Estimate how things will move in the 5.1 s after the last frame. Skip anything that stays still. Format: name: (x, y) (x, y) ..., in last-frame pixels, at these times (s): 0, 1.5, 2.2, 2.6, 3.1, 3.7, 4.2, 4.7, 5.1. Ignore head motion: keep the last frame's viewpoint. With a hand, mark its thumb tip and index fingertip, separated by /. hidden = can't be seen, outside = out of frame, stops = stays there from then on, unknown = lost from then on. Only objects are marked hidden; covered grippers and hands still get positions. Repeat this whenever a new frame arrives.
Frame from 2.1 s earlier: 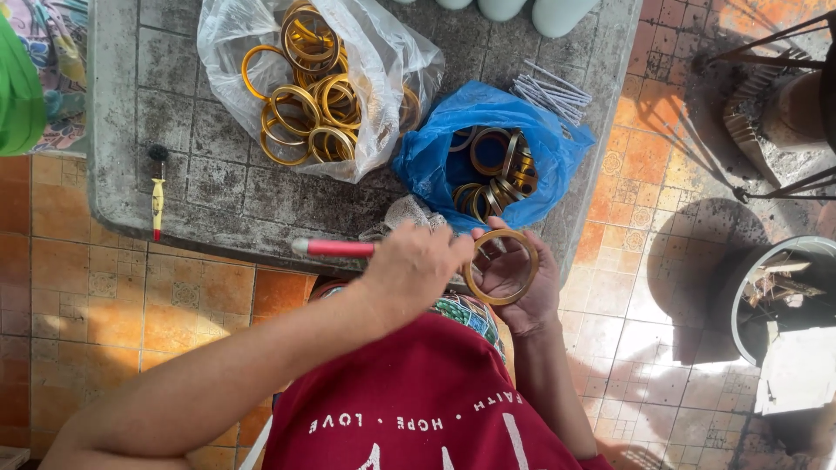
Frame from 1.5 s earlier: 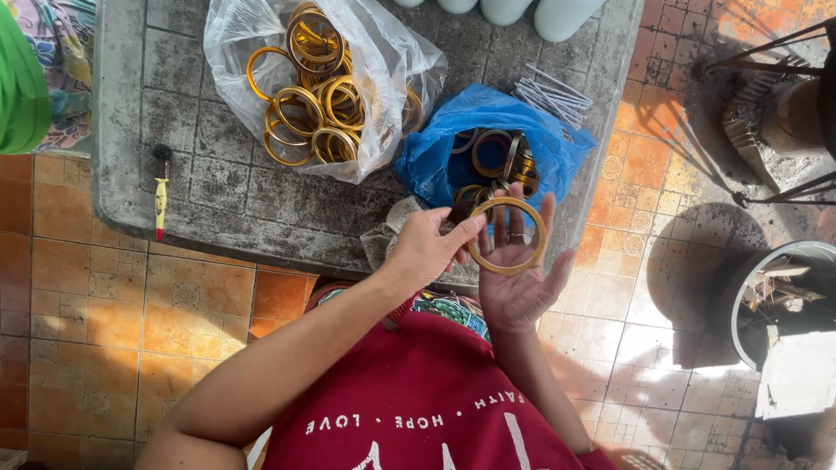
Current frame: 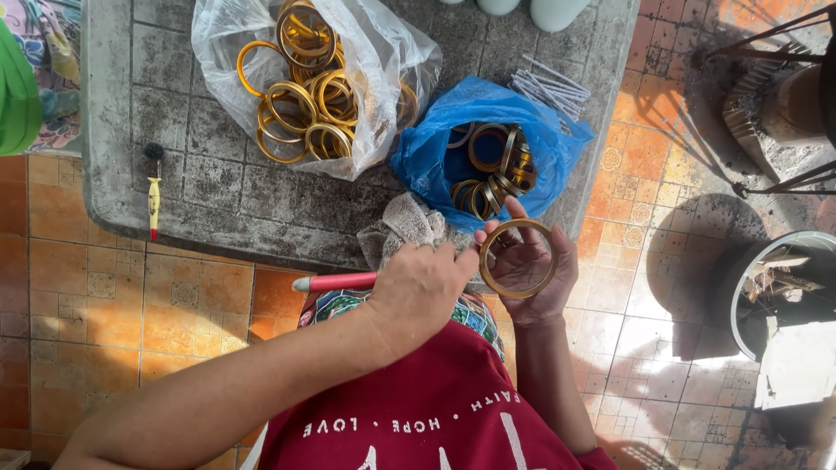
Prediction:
gold metal ring: (517, 258) (521, 261) (513, 259) (506, 232) (553, 222) (564, 227) (550, 238) (536, 238) (508, 247)
red-handled knife: (381, 279) (376, 274) (381, 283) (418, 263) (457, 283) (436, 245) (414, 282) (420, 295) (390, 204)
left hand: (454, 263)/(458, 272) (454, 264)/(456, 258) (449, 271)/(458, 261) (487, 234)/(478, 223) (533, 238)/(511, 247) (501, 195)/(479, 207) (487, 264)/(486, 266) (485, 283)/(489, 284) (448, 170)/(443, 168)
right hand: (563, 233)/(510, 203) (562, 233)/(506, 208) (557, 230)/(500, 204) (545, 204)/(492, 181) (618, 229)/(592, 169) (639, 229)/(582, 177) (609, 231)/(560, 189) (591, 231)/(544, 192) (543, 219)/(487, 201)

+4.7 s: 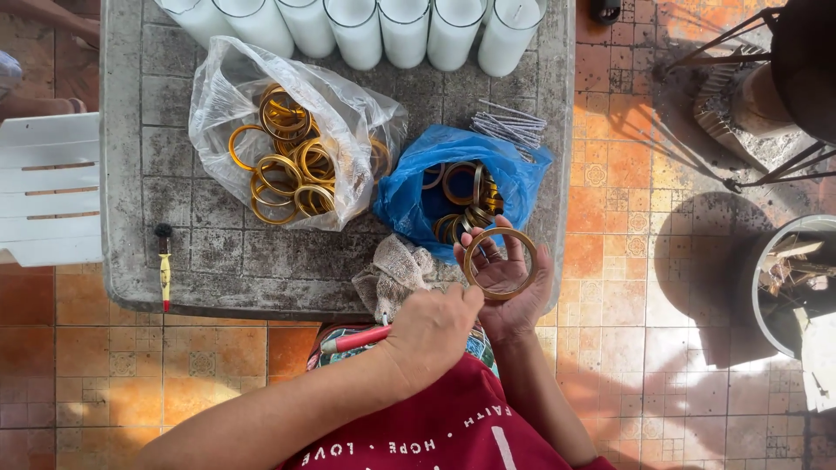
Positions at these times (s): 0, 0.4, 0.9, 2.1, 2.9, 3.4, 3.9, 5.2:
gold metal ring: (500, 262) (478, 273) (469, 278) (470, 249) (480, 251) (476, 232) (470, 211) (459, 275)
red-handled knife: (397, 328) (356, 250) (403, 284) (400, 299) (298, 258) stops
grey-white cloth rag: (397, 275) (397, 275) (397, 275) (397, 275) (389, 273) (292, 296) (371, 260) (345, 283)
left hand: (460, 309)/(464, 310) (406, 213)/(403, 213) (468, 275)/(473, 265) (438, 251)/(437, 258) (411, 297)/(421, 266) (446, 277)/(465, 272) (470, 284)/(477, 275) (427, 290)/(417, 275)
right hand: (547, 249)/(501, 220) (504, 244)/(453, 235) (483, 247)/(441, 247) (527, 232)/(475, 199) (516, 235)/(490, 254) (459, 252)/(453, 239) (486, 258)/(484, 249) (458, 281)/(463, 231)

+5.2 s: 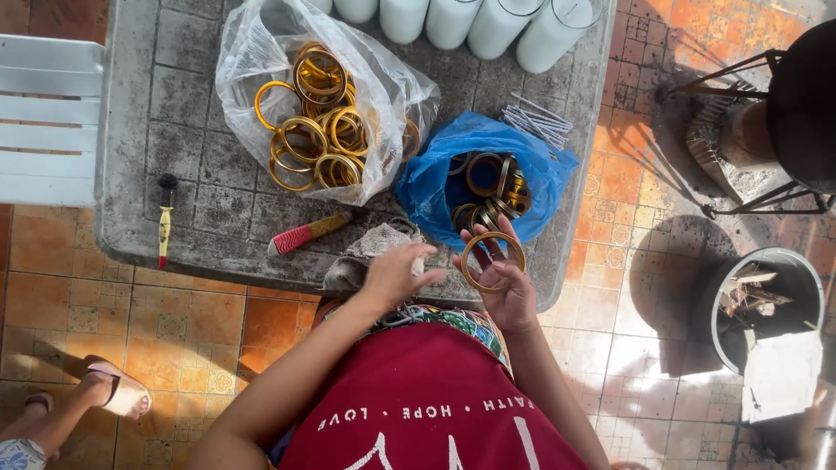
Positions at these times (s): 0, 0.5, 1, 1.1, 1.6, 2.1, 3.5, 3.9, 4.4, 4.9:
red-handled knife: (317, 228) (317, 228) (317, 228) (317, 228) (317, 228) (317, 228) (401, 289) (405, 281) (403, 281) (394, 271)
grey-white cloth rag: (379, 256) (459, 234) (446, 231) (438, 228) (437, 242) (439, 243) (429, 240) stops
left hand: (449, 273)/(437, 256) (512, 283)/(510, 274) (505, 273)/(517, 262) (491, 252)/(502, 242) (441, 229)/(445, 211) (487, 284)/(498, 277) (500, 291)/(480, 290) (496, 278)/(475, 281) (497, 281)/(477, 280) (482, 261)/(464, 264)
right hand: (493, 267)/(501, 218) (483, 276)/(482, 251) (480, 278)/(485, 256) (472, 286)/(479, 256) (488, 290)/(484, 236) (519, 249)/(500, 219) (495, 267)/(502, 227) (491, 267)/(497, 230) (486, 264)/(491, 230) (492, 269)/(488, 235)

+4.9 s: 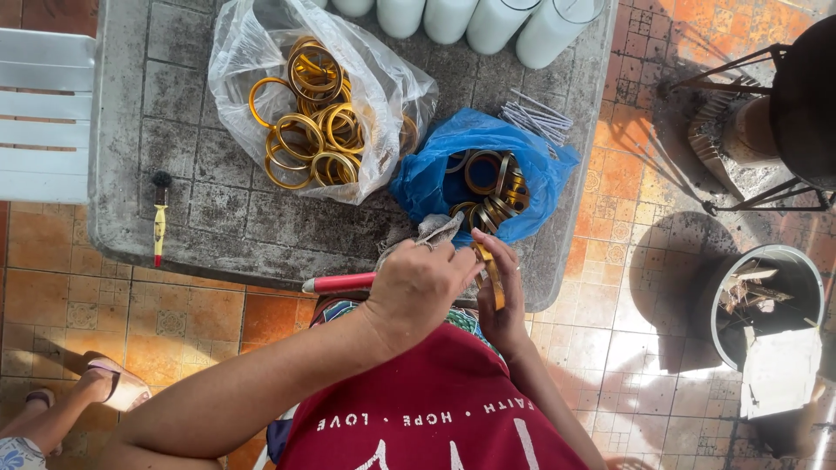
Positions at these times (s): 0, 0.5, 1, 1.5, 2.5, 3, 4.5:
gold metal ring: (490, 275) (490, 268) (500, 263) (496, 266) (508, 260) (508, 259) (503, 265)
red-handled knife: (389, 278) (393, 254) (412, 264) (417, 294) (420, 303) (413, 298) (411, 301)
left hand: (479, 266)/(461, 269) (458, 240)/(439, 259) (461, 234)/(459, 269) (488, 271)/(468, 273) (497, 291)/(469, 295) (491, 272)/(462, 290) (488, 287)/(463, 295)
right hand: (490, 274)/(485, 240) (487, 270)/(494, 227) (509, 257)/(485, 233) (504, 256)/(480, 230) (529, 255)/(505, 227) (530, 253)/(507, 225) (524, 260)/(499, 232)

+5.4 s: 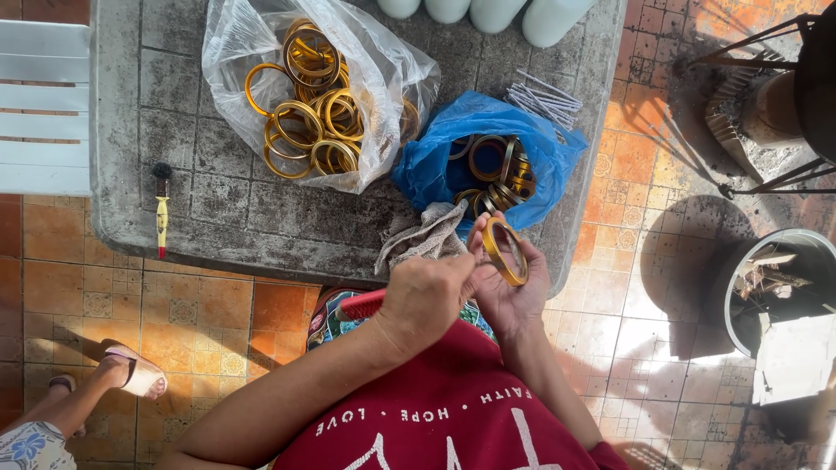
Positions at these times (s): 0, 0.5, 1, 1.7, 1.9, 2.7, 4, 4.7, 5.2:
gold metal ring: (504, 251) (494, 257) (493, 257) (537, 263) (537, 261) (538, 259) (530, 257) (507, 251) (453, 234)
red-handled knife: (413, 290) (398, 297) (410, 302) (393, 300) (394, 294) (406, 277) (424, 288) (418, 263) (381, 259)
left hand: (489, 271)/(466, 285) (465, 267)/(462, 261) (477, 276)/(470, 273) (472, 272)/(465, 277) (468, 270)/(465, 272) (481, 258)/(474, 260) (488, 281)/(483, 277) (472, 247)/(455, 246) (429, 229)/(422, 232)
right hand: (522, 243)/(497, 216) (502, 250)/(474, 227) (504, 254)/(476, 230) (583, 265)/(562, 221) (584, 266)/(564, 220) (586, 260)/(562, 217) (567, 265)/(562, 224) (551, 247)/(527, 212) (484, 239)/(472, 216)

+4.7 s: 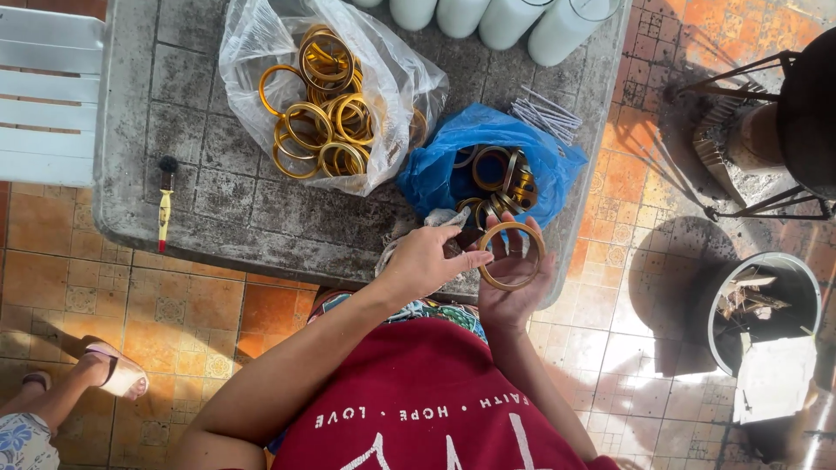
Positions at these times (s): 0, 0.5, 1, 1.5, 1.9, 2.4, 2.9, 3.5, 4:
gold metal ring: (511, 256) (458, 238) (456, 230) (456, 230) (486, 252) (509, 250) (521, 246) (514, 246) (512, 247)
red-handled knife: (425, 264) (389, 258) (381, 258) (391, 258) (415, 252) (397, 303) (405, 310) (404, 301) (403, 303)
left hand: (479, 249)/(461, 249) (437, 231)/(430, 234) (423, 228)/(425, 229) (431, 232)/(427, 235) (461, 230)/(440, 231) (456, 282)/(455, 286) (464, 290)/(457, 294) (467, 278)/(459, 279) (449, 276)/(451, 289)
right hand: (553, 254)/(531, 220) (487, 245)/(476, 222) (477, 248)/(470, 226) (480, 248)/(472, 230) (512, 245)/(495, 212) (552, 245)/(530, 215) (564, 242)/(546, 214) (557, 244)/(540, 215) (552, 241)/(534, 216)

